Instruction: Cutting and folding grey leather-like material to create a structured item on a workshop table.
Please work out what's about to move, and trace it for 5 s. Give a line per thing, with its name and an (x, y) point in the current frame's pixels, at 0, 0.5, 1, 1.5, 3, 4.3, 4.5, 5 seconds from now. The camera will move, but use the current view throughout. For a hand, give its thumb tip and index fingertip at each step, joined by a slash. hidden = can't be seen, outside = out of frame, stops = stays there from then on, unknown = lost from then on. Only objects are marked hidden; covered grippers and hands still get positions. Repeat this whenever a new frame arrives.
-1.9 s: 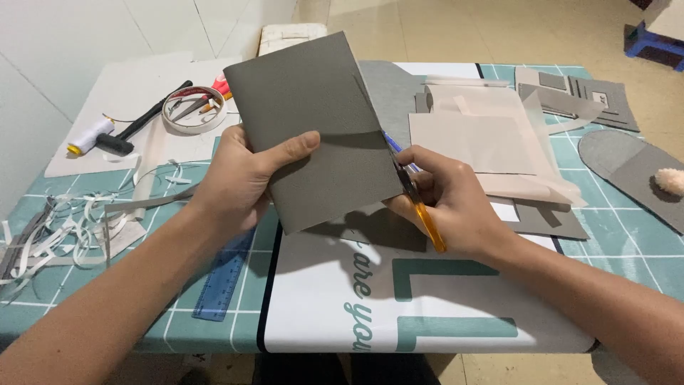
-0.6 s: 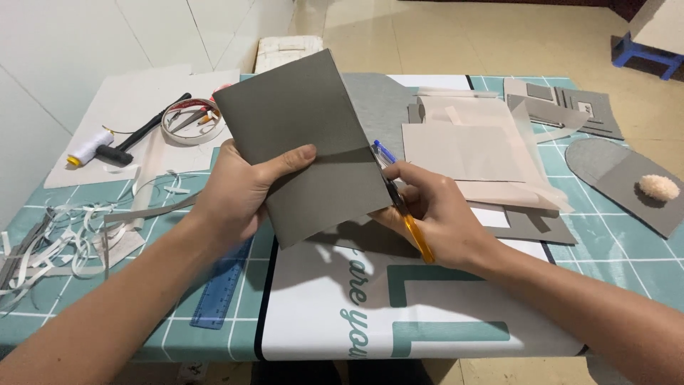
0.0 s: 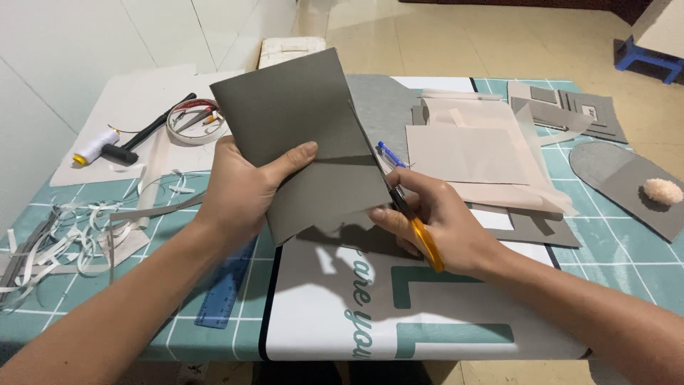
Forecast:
folded grey leather sheet: (301, 144) (308, 147) (308, 148) (309, 146) (312, 148) stops
left hand: (331, 144)/(301, 142) (336, 147)/(307, 144) (337, 149)/(309, 146) (338, 151)/(312, 147) (330, 149)/(309, 144) (328, 151)/(313, 143) stops
right hand: (374, 218)/(375, 207) (376, 219)/(374, 198) (376, 218)/(373, 192) (377, 212)/(372, 190) (382, 228)/(372, 203) (384, 221)/(372, 197) (379, 218)/(368, 194) (376, 218)/(369, 190)

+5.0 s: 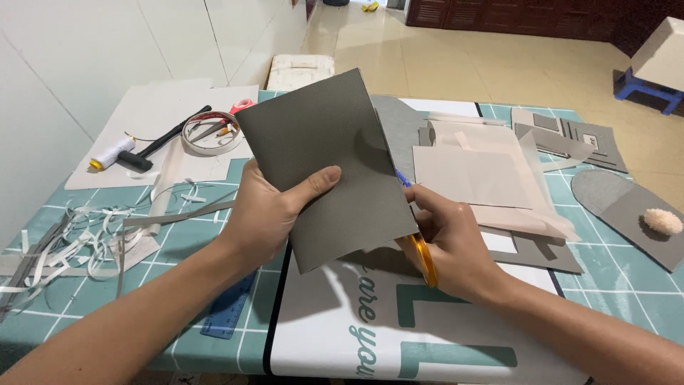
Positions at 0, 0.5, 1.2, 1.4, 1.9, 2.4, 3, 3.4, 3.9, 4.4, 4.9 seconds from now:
folded grey leather sheet: (328, 169) (333, 174) (333, 175) (333, 174) (337, 182) (337, 182) (337, 183) (335, 183) (334, 183) (340, 193) (342, 191)
left hand: (343, 170)/(328, 162) (341, 173)/(329, 163) (344, 175)/(333, 164) (344, 174)/(333, 163) (342, 178)/(333, 166) (342, 181)/(335, 167) (342, 181)/(337, 168) (342, 183)/(336, 169) (345, 182)/(342, 165) (359, 185)/(335, 179) (361, 186)/(340, 178)
right hand: (384, 235)/(377, 208) (394, 244)/(382, 214) (382, 236)/(380, 208) (379, 238)/(374, 210) (389, 244)/(380, 213) (380, 235)/(380, 213) (386, 242)/(379, 210) (385, 238)/(384, 212) (381, 241)/(378, 213) (390, 251)/(378, 211) (381, 239)/(383, 209)

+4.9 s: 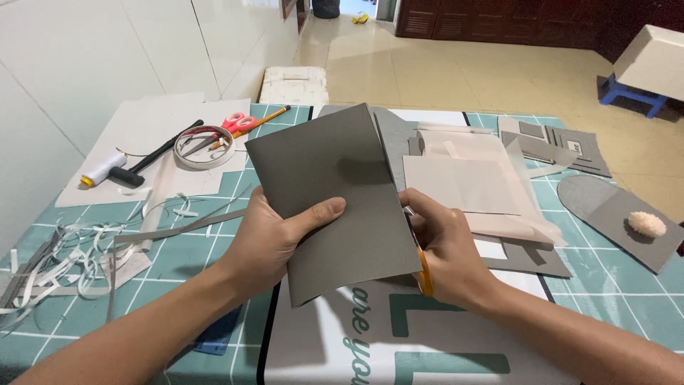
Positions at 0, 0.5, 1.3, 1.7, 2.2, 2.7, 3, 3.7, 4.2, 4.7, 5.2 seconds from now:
folded grey leather sheet: (333, 203) (338, 212) (339, 212) (336, 217) (339, 229) (340, 230) (339, 233) (339, 234) (340, 235) (341, 237) (343, 241)
orange-handled scissors: (416, 237) (416, 235) (414, 234) (411, 235) (407, 231) (407, 229) (409, 230) (409, 232) (398, 206) (411, 231) (410, 230)
left hand: (353, 198)/(332, 190) (360, 205)/(335, 192) (362, 207)/(340, 188) (343, 180)/(325, 171) (339, 200)/(328, 191) (348, 196)/(323, 190) (350, 191)/(312, 186) (342, 198)/(326, 186) (347, 199)/(329, 191) (349, 196)/(332, 190) (355, 203)/(337, 199)

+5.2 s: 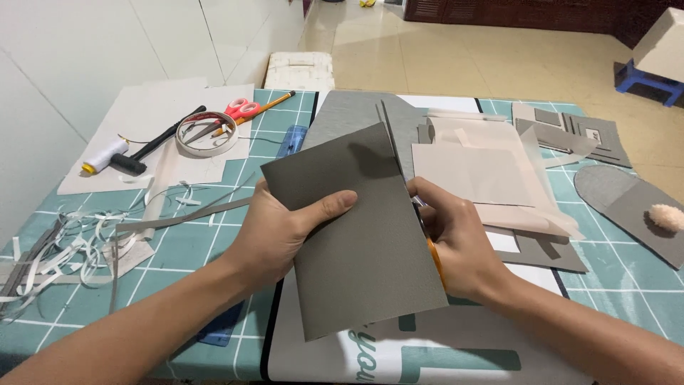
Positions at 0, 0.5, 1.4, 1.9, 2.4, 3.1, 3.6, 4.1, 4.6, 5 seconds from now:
folded grey leather sheet: (351, 231) (349, 229) (347, 231) (346, 232) (351, 241) (353, 241) (357, 246) stops
orange-handled scissors: (421, 220) (420, 219) (420, 218) (419, 218) (420, 216) (421, 215) (423, 214) (425, 212) (423, 212) (438, 186)
left hand: (364, 191)/(345, 187) (365, 187)/(345, 181) (358, 199)/(334, 164) (367, 185)/(338, 175) (369, 198)/(349, 192) (367, 198)/(352, 192) (370, 204)/(354, 197) (372, 206)/(353, 200) stops
right hand: (383, 239)/(388, 217) (381, 233)/(385, 214) (381, 240)/(380, 211) (380, 234)/(388, 213) (383, 235)/(385, 212) (376, 230)/(383, 210) (386, 231)/(389, 208) (378, 229)/(384, 206) (383, 229)/(387, 203) (409, 193)/(405, 183)

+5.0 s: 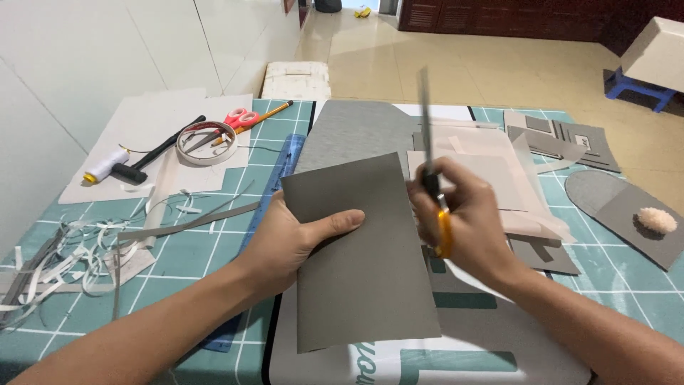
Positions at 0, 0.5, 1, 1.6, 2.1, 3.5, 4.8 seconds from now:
folded grey leather sheet: (356, 252) (344, 241) (339, 258) (351, 285) (351, 285) (351, 285) (418, 231)
orange-handled scissors: (434, 192) (451, 185) (441, 192) (417, 218) (415, 212) (471, 209) (492, 215)
left hand: (373, 213)/(349, 206) (341, 160)/(318, 190) (326, 192)/(325, 172) (365, 233)/(381, 191) (359, 260)/(372, 245) (337, 247)/(346, 184) (379, 157)/(385, 159)
right hand: (406, 200)/(402, 190) (430, 216)/(424, 180) (439, 221)/(427, 187) (388, 253)/(381, 218) (385, 247)/(379, 215) (454, 198)/(452, 187) (455, 184)/(388, 195)

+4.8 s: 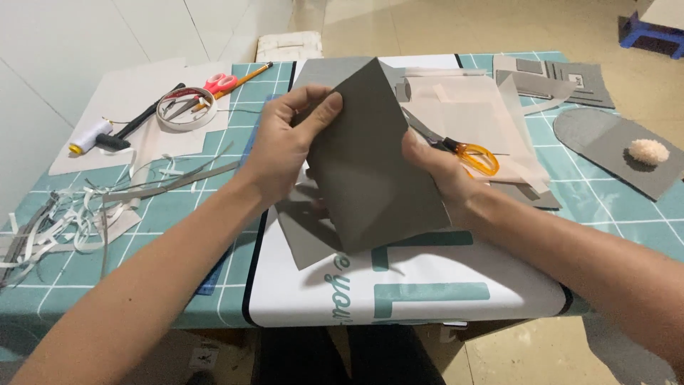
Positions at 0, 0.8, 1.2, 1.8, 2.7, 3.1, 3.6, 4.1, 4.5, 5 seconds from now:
folded grey leather sheet: (374, 160) (404, 130) (396, 143) (396, 148) (356, 128) (345, 147) (347, 141) (354, 152) (350, 147) (351, 138)
left hand: (341, 96)/(350, 99) (403, 184)/(377, 163) (405, 193)/(391, 163) (398, 195)/(392, 167) (320, 135)/(337, 92) (322, 115)/(316, 137) (297, 105)/(322, 58) (297, 114)/(322, 69) (297, 117)/(329, 94) (322, 121)/(342, 113)
right hand: (420, 118)/(359, 140) (420, 111)/(351, 136) (386, 160)/(375, 73) (385, 176)/(356, 117) (381, 120)/(425, 46) (403, 98)/(383, 83) (389, 113)/(374, 111) (389, 122)/(377, 102) (346, 187)/(359, 135) (378, 144)/(364, 133)

